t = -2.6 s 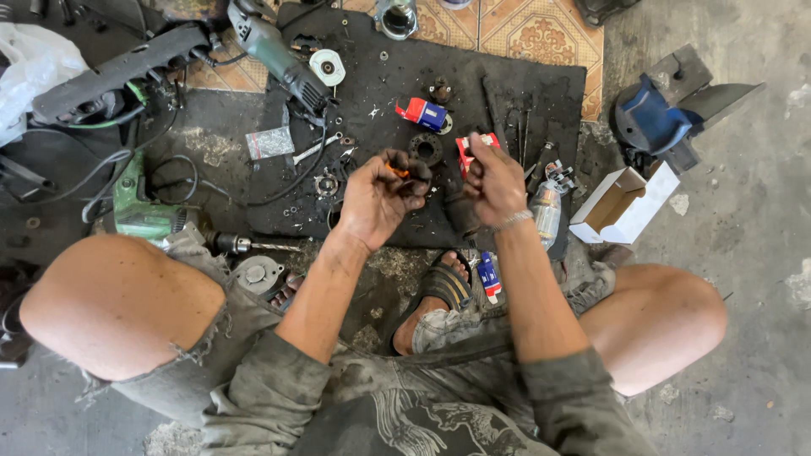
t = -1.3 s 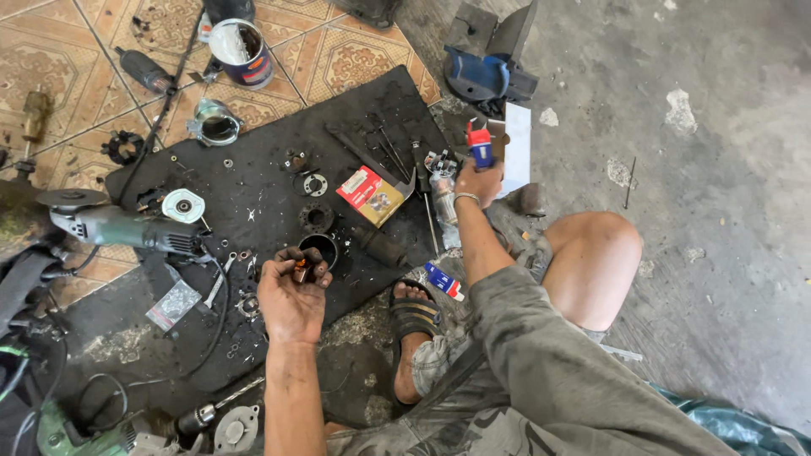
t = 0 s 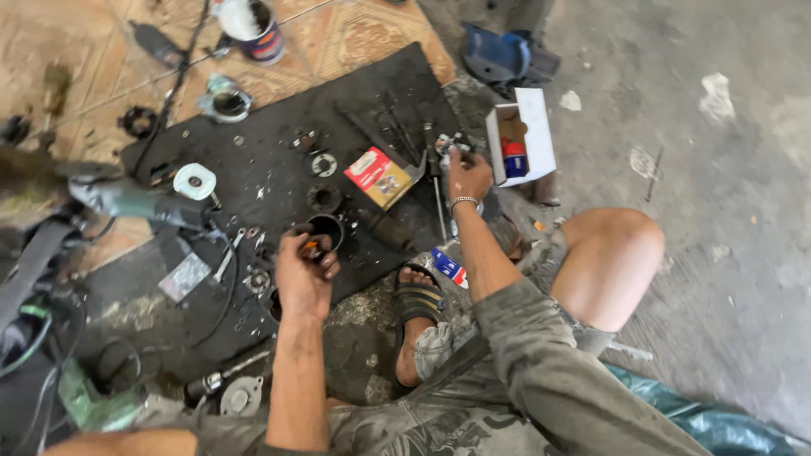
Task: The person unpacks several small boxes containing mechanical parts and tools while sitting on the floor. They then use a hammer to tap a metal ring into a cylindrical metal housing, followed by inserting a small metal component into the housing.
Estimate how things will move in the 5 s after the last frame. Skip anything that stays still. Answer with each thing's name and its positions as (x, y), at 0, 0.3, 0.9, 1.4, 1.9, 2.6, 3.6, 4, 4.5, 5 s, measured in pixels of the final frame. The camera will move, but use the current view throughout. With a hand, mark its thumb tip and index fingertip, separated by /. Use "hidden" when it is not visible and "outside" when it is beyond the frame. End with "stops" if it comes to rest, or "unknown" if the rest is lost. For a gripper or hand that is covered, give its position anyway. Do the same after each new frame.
red and yellow parts box: (378, 177) (372, 176) (584, 106) (523, 121) (516, 123) stops
small orange and copper component: (312, 250) (307, 248) (308, 248) (305, 251) (325, 230) (419, 200) (303, 263) (345, 249) hidden hidden
left hand: (307, 241)/(308, 238) (301, 243)/(304, 239) (302, 243)/(301, 237) (302, 242)/(305, 237) (319, 230)/(335, 231) (401, 187)/(424, 200) (321, 251)/(319, 248) (360, 244)/(353, 239) (366, 270)/(357, 257) (318, 345)/(262, 306)
right hand: (456, 151)/(462, 159) (382, 187)/(409, 197) (588, 111)/(572, 149) (547, 141)/(536, 176) (413, 159)/(416, 168) (432, 185)/(420, 188) (321, 243)/(329, 247) (237, 226)/(252, 224) (252, 222)/(265, 217) (280, 320)/(272, 301)

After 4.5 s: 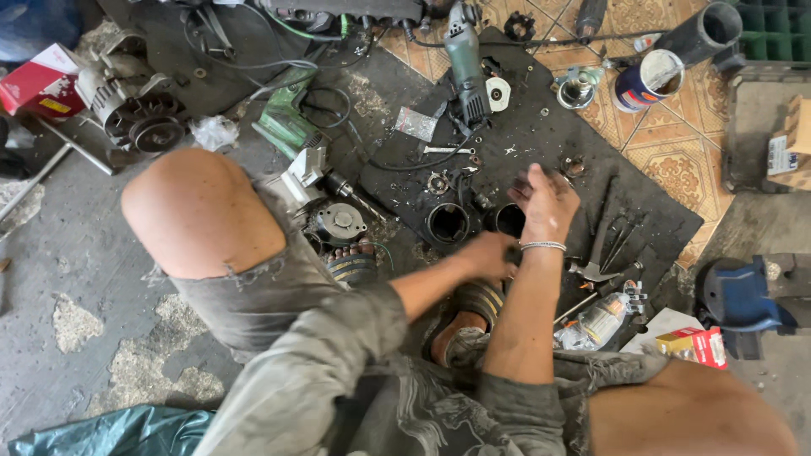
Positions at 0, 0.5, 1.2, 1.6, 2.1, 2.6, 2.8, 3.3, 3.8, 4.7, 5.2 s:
black cylindrical motor housing with brush leads: (446, 224) (444, 225) (456, 214) (481, 192) (464, 196) (490, 197) (497, 195) (506, 132) (508, 108) (485, 92) (467, 86)
left hand: (520, 280)/(519, 265) (430, 267)/(436, 203) (459, 252)/(459, 196) (470, 240)/(509, 178) (424, 207)/(546, 177) (468, 177)/(556, 177) (481, 184)/(560, 175) (506, 86)/(518, 99) (497, 54)/(513, 76) (466, 22)/(485, 59) (456, 18)/(475, 76)
right hand: (534, 170)/(536, 177) (438, 225)/(447, 210) (459, 201)/(465, 195) (529, 153)/(536, 147) (586, 179)/(575, 149) (614, 162)/(597, 159) (583, 163)/(590, 159) (614, 127)/(623, 144) (595, 138)/(608, 137) (555, 134)/(565, 131) (557, 152)/(558, 136)

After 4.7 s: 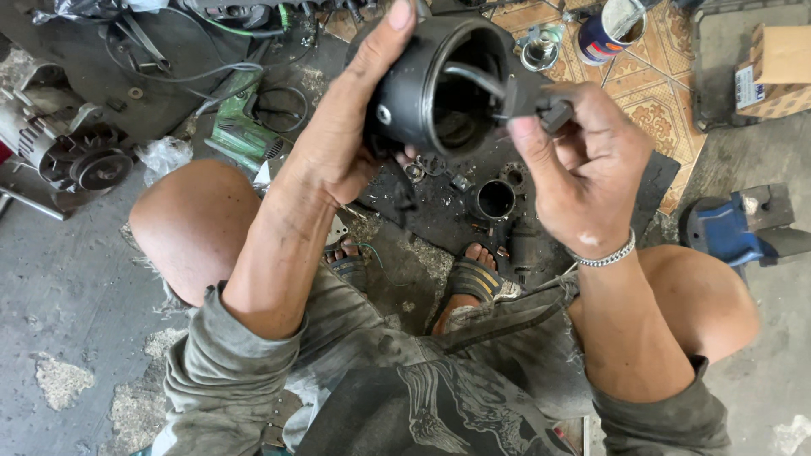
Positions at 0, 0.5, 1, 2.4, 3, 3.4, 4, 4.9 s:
black cylindrical motor housing with brush leads: (441, 89) (418, 86) (425, 101) (445, 120) (441, 116) (449, 118) (447, 120) (465, 117)
left hand: (405, 22)/(435, 52) (391, 24)/(426, 76) (424, 63)/(404, 33) (467, 115)/(453, 67) (451, 84)/(377, 68) (462, 85)/(383, 72) (447, 67)/(417, 89) (437, 52)/(447, 81)
right hand: (522, 126)/(532, 120) (527, 146)/(526, 127) (490, 156)/(543, 188) (487, 157)/(528, 197) (482, 183)/(520, 184) (495, 163)/(515, 190) (521, 168)/(565, 203) (527, 161)/(566, 140)

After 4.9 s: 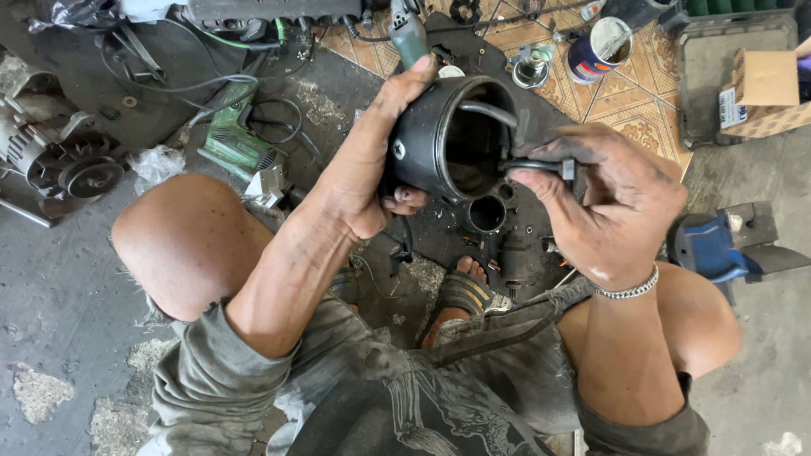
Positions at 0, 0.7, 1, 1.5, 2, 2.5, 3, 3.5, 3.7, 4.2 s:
black cylindrical motor housing with brush leads: (452, 137) (459, 165) (461, 159) (461, 170) (466, 188) (476, 195) (496, 184) (520, 173) (487, 181) (488, 188)
left hand: (423, 75)/(435, 101) (460, 114)/(456, 161) (466, 125)/(398, 119) (462, 126)/(474, 146) (462, 132)/(473, 151) (467, 121)/(465, 188) (464, 179)/(483, 228) (520, 284)/(522, 113) (496, 249)/(494, 128) (479, 249)/(504, 133)
right hand: (513, 180)/(551, 161) (509, 194)/(530, 149) (514, 176)/(517, 211) (502, 197)/(546, 233) (504, 213)/(545, 245) (508, 202)/(528, 211) (554, 146)/(546, 143) (599, 115)/(578, 123) (537, 134)/(545, 168) (500, 174)/(532, 156)

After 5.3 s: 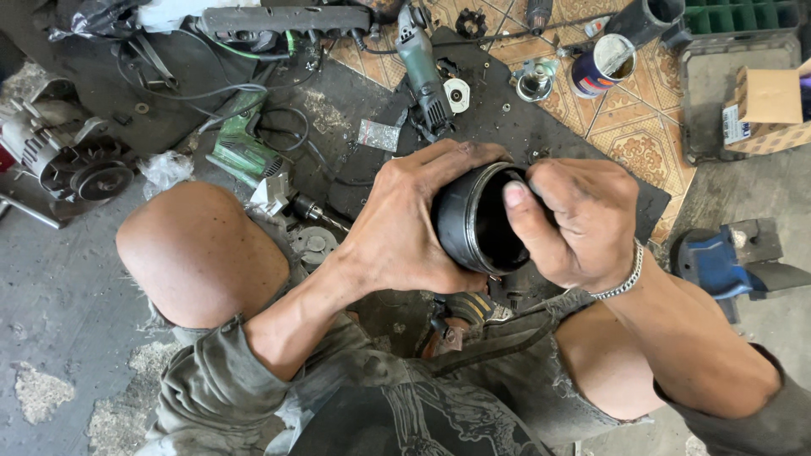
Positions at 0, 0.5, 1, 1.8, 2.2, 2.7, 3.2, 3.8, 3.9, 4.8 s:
black cylindrical motor housing with brush leads: (482, 218) (477, 203) (475, 216) (461, 220) (444, 196) (458, 217) (443, 201) (439, 190) (435, 188) (400, 154)
left hand: (489, 284)/(506, 166) (485, 284)/(498, 156) (479, 304)/(504, 187) (462, 309)/(485, 216) (450, 280)/(452, 163) (453, 303)/(477, 183) (439, 274)/(454, 180) (451, 260)/(459, 179) (448, 258)/(453, 171) (426, 224)/(390, 121)
right hand: (513, 193)/(562, 223) (518, 174)/(558, 214) (542, 129)/(535, 134) (534, 144)/(515, 144) (548, 183)/(549, 219) (511, 153)/(507, 139) (493, 233)/(506, 223) (593, 150)/(541, 167) (542, 214)/(516, 172) (355, 351)/(366, 331)

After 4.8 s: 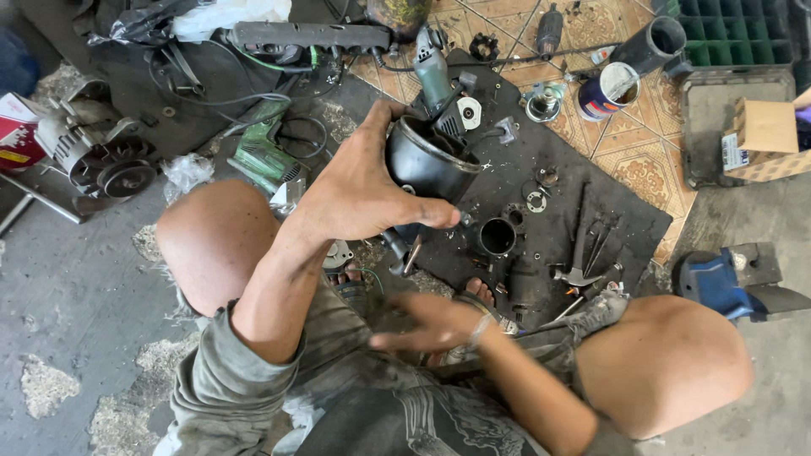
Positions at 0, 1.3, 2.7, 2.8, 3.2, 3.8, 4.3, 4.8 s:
black cylindrical motor housing with brush leads: (430, 161) (445, 152) (474, 173) (484, 175) (504, 186) (519, 186) (535, 220) (542, 229)
left hand: (452, 225)/(419, 132) (471, 211)/(425, 115) (439, 239)/(422, 192) (446, 237)/(428, 194) (461, 246)/(442, 200) (459, 215)/(437, 200) (561, 211)/(569, 184) (571, 228)/(577, 205)
right hand: (372, 351)/(380, 334) (483, 190)/(456, 192) (542, 187)/(474, 164) (551, 185)/(464, 164) (559, 214)/(476, 185) (558, 218)/(475, 186) (562, 216)/(508, 163) (562, 229)/(508, 178)

